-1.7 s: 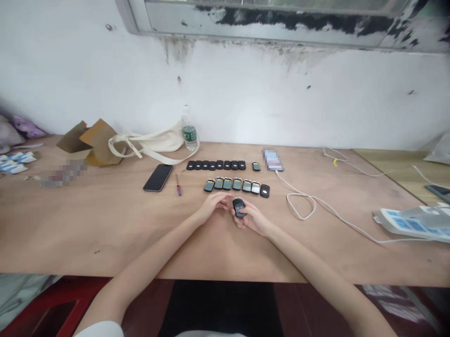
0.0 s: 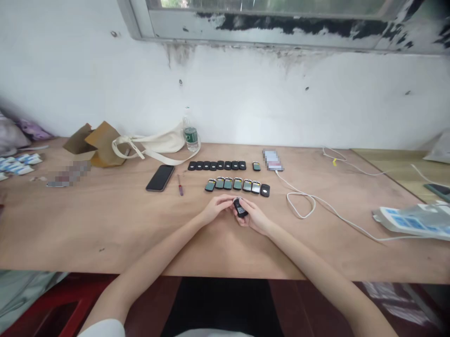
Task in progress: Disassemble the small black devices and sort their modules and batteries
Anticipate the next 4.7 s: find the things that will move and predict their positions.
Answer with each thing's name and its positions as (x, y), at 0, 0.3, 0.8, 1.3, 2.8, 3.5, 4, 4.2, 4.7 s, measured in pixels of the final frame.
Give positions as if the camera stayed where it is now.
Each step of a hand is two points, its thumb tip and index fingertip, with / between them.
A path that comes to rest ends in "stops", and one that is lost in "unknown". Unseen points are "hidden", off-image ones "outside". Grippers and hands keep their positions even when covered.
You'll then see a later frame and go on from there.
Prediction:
left hand: (234, 202)/(239, 199) (233, 201)/(238, 197) (237, 201)/(240, 195) (240, 203)/(243, 204) (240, 206)/(239, 204) (241, 212)/(240, 207) (244, 210)/(243, 205) (245, 210)/(243, 205) (237, 202)/(241, 203)
right hand: (239, 199)/(234, 203) (237, 207)/(233, 203) (242, 201)/(235, 196) (241, 200)/(243, 195) (242, 200)/(238, 203) stops

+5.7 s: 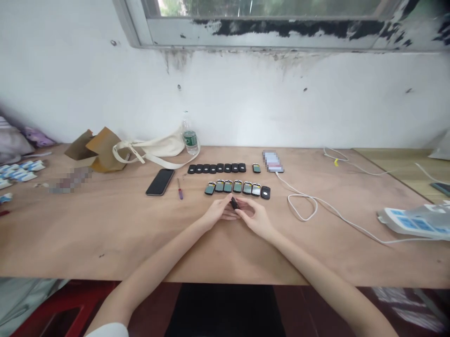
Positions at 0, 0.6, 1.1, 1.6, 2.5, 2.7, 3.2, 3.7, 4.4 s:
left hand: (234, 195)/(238, 203) (235, 200)/(235, 198) (240, 212)/(240, 197) (244, 214)/(241, 201) (246, 214)/(241, 204) (247, 215)/(241, 204) (246, 215)/(241, 203) (246, 215)/(241, 203) (241, 214)/(238, 203)

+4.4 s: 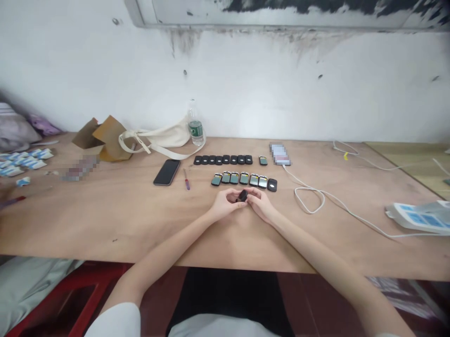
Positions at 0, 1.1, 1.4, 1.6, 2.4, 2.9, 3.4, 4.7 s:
left hand: (248, 205)/(245, 195) (241, 198)/(245, 194) (246, 197)/(248, 188) (244, 192)/(245, 187) (249, 207)/(247, 192) (249, 206)/(246, 195) (248, 206)/(244, 200) (245, 202)/(245, 195)

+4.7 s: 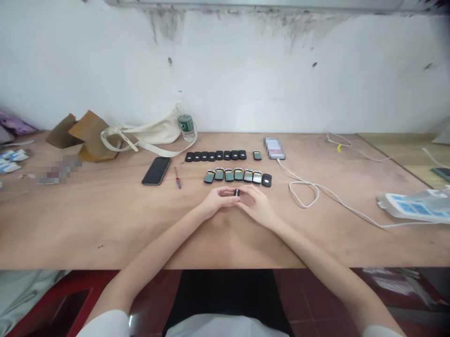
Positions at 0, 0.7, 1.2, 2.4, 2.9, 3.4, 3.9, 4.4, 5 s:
black remote front shell with buttons: (237, 193) (226, 188) (221, 186) (227, 190) (225, 188) (224, 186) (219, 182) (216, 180) (223, 192)
black remote back cover: hidden (240, 192) (244, 188) (241, 193) (240, 193) (240, 192) (253, 187) stops
green circuit board: hidden (234, 192) (228, 189) (241, 190) (247, 188) (248, 187) hidden hidden (240, 196)
left hand: (239, 200)/(239, 192) (234, 186)/(233, 192) (227, 185)/(227, 188) (228, 187)/(231, 189) (230, 188)/(229, 191) (230, 188)/(228, 188) (227, 184)/(224, 184) (223, 180)/(220, 178) (227, 191)/(226, 187)
right hand: (238, 200)/(236, 192) (237, 197)/(239, 190) (241, 192)/(242, 184) (247, 187)/(241, 189) (251, 184)/(244, 186) (252, 184)/(245, 187) (239, 196)/(238, 193) (228, 200)/(226, 196) (247, 189)/(244, 189)

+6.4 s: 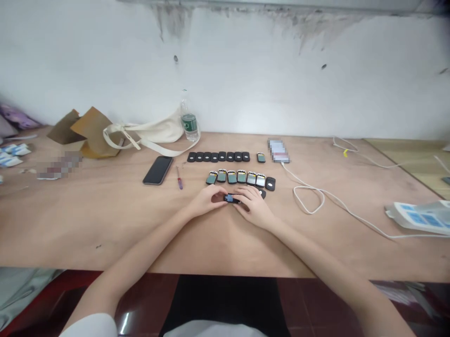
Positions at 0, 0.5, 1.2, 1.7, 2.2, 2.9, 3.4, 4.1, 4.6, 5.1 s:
black remote front shell with buttons: (232, 198) (232, 198) (235, 198) (234, 201) (236, 205) (237, 206) (235, 203) stops
left hand: (227, 202)/(228, 195) (227, 203)/(228, 195) (230, 198)/(229, 198) (229, 193)/(231, 198) (234, 200)/(232, 206) (233, 200)/(231, 206) (232, 197)/(229, 203) stops

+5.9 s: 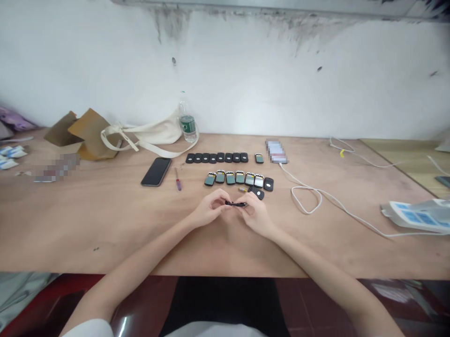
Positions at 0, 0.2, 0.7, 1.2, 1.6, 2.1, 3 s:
green circuit board: hidden hidden hidden (246, 202) (247, 203) (246, 199) (238, 205)
left hand: (232, 206)/(231, 204) (231, 206)/(231, 204) (230, 208)/(229, 205) (226, 204)/(225, 203) (227, 203)/(225, 203) (227, 207)/(229, 189) (232, 210)/(235, 198)
right hand: (238, 205)/(235, 206) (238, 205)/(236, 205) (238, 206)/(230, 203) (245, 209)/(242, 197) (249, 209)/(243, 199) (250, 204)/(249, 197) (243, 209)/(240, 207)

